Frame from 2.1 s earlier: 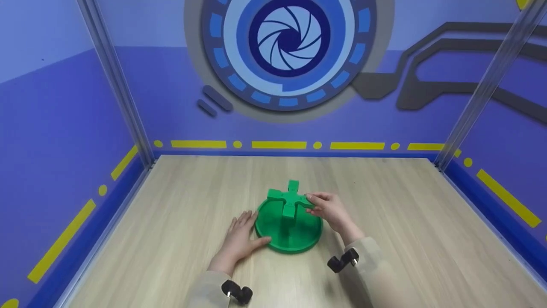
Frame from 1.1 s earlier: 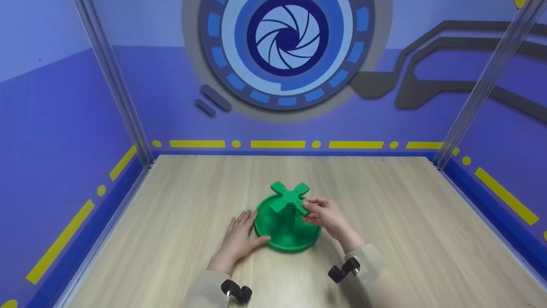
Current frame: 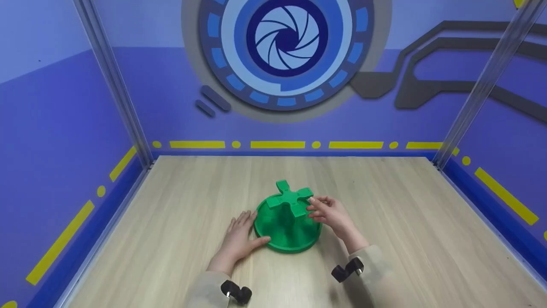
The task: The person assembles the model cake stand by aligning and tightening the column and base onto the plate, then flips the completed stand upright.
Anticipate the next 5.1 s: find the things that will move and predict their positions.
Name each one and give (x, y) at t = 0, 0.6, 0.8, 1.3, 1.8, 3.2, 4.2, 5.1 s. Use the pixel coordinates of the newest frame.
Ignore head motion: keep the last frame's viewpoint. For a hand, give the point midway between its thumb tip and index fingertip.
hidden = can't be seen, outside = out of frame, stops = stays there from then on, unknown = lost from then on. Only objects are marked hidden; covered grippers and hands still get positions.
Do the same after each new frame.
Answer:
right hand: (313, 202) (310, 193) (309, 194) (311, 200) (309, 205) (300, 214) (316, 200) (309, 196)

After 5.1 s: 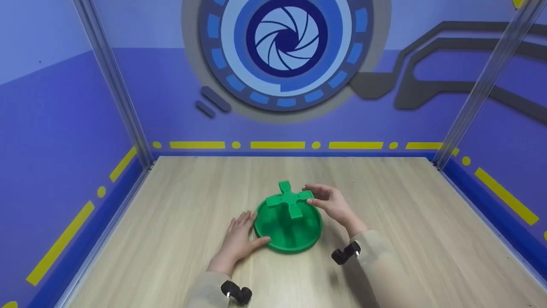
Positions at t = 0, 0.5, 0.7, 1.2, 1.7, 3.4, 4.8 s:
right hand: (309, 196) (310, 201) (310, 204) (308, 209) (304, 212) (312, 201) (311, 204)

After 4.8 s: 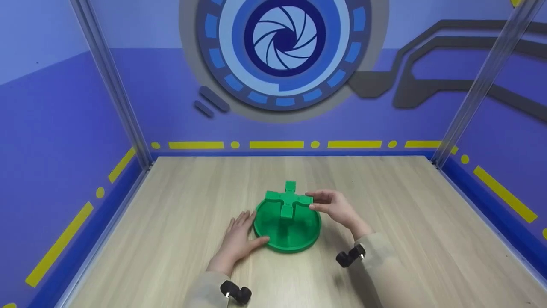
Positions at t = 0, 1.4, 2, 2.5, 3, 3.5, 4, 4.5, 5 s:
right hand: (310, 203) (303, 211) (302, 211) (301, 212) (302, 212) (315, 221) unknown

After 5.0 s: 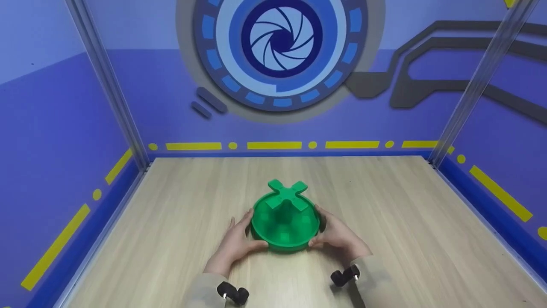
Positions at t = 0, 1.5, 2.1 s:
round green cake stand plate: (285, 222) (288, 201) (290, 206)
left hand: (264, 229) (258, 203) (258, 205)
right hand: (315, 227) (325, 203) (328, 202)

